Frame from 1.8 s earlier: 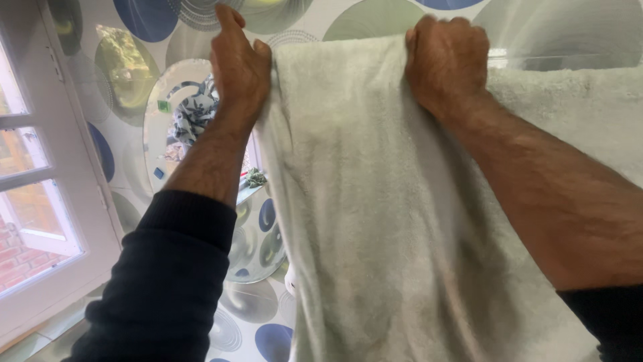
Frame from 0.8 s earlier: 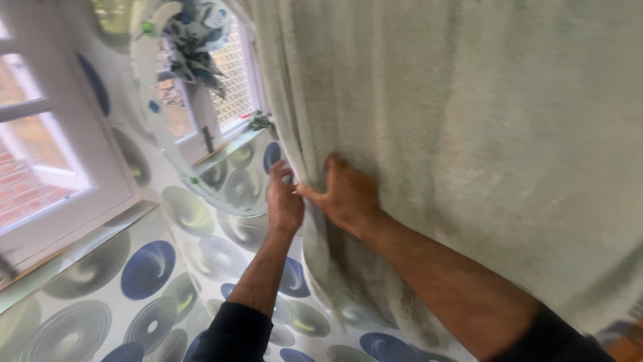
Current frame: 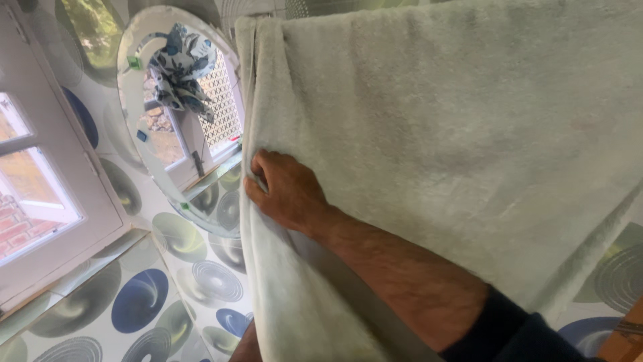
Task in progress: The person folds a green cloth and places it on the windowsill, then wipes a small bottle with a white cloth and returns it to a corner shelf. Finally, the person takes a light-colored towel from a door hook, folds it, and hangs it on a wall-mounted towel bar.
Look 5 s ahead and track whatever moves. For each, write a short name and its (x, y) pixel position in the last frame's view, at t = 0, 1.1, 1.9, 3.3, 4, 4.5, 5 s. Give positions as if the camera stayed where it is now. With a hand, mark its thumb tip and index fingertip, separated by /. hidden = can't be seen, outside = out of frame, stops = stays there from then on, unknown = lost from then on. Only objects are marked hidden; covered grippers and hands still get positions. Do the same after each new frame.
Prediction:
pale green towel: (432, 186) (440, 178) (425, 181) (424, 174) (432, 180) (428, 171) (435, 175)
left hand: (293, 253)/(289, 241) (445, 35)/(451, 7) outside/(362, 12) (217, 27)/(215, 41) (307, 45)/(309, 28) (358, 11)/(361, 13) (389, 26)/(383, 16)
right hand: (246, 184)/(259, 176) outside outside (451, 2)/(478, 34) (472, 21)/(481, 8) outside/(465, 1) (433, 18)/(438, 11)

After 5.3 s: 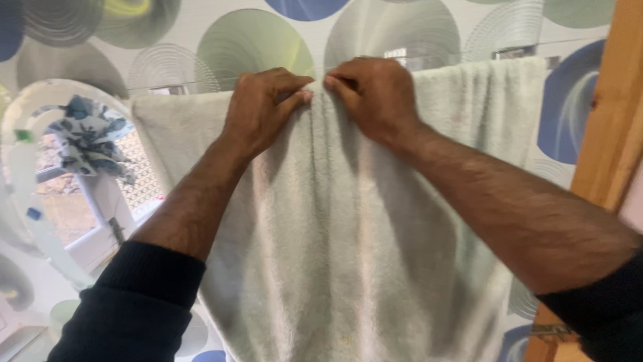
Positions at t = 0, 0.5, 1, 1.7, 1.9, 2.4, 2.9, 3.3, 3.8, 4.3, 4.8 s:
pale green towel: (347, 226) (385, 206) (409, 213) outside (470, 258) (378, 267) (374, 264) (431, 284) (428, 270) (413, 246) (355, 226)
left hand: (311, 92)/(313, 83) (380, 106)/(367, 75) (394, 89)/(373, 72) (388, 241)/(369, 201) (368, 293)/(347, 254) (322, 352)/(276, 335) outside/(412, 361) outside outside outside (230, 350)/(238, 356)
right hand: (326, 80)/(329, 77) (418, 78)/(420, 69) (447, 61)/(437, 60) (395, 235)/(401, 185) (427, 277)/(421, 234) (457, 319)/(477, 301) outside outside outside outside outside

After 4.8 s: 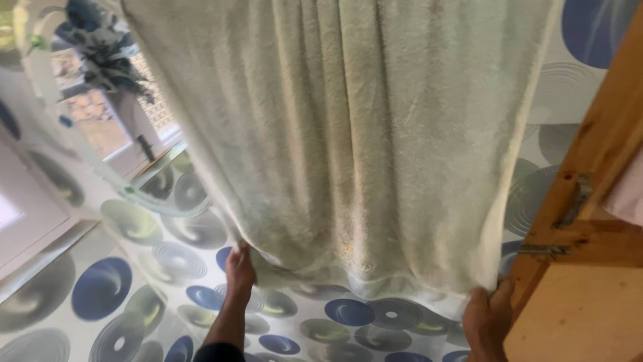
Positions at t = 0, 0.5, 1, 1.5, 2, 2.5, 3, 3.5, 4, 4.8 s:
pale green towel: (347, 126) (337, 132) hidden (265, 113) hidden hidden hidden hidden hidden hidden
left hand: (246, 244)/(254, 249) (240, 244)/(229, 239) (278, 111)/(272, 72) outside (342, 153)/(314, 99) (348, 241)/(309, 178) outside outside (366, 231)/(334, 175) (370, 51)/(335, 48)
right hand: (481, 283)/(493, 275) (482, 271)/(491, 265) (424, 115)/(443, 76) outside (355, 145)/(383, 81) (383, 241)/(421, 169) outside outside (435, 256)/(468, 193) (421, 39)/(453, 45)

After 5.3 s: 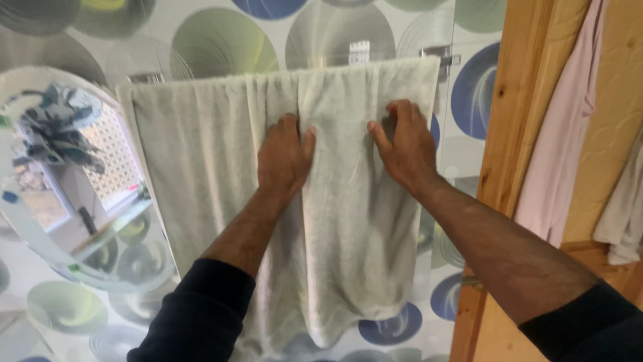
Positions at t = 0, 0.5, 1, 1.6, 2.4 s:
pale green towel: (291, 206) (265, 258) (301, 299) (410, 280) (312, 230)
left hand: (312, 130)/(298, 123) (314, 189)/(280, 151) (311, 207)/(283, 165) (305, 162)/(273, 114) (270, 166)/(231, 127)
right hand: (371, 125)/(386, 107) (323, 195)/(339, 139) (356, 196)/(370, 148) (340, 156)/(355, 94) (300, 180)/(289, 127)

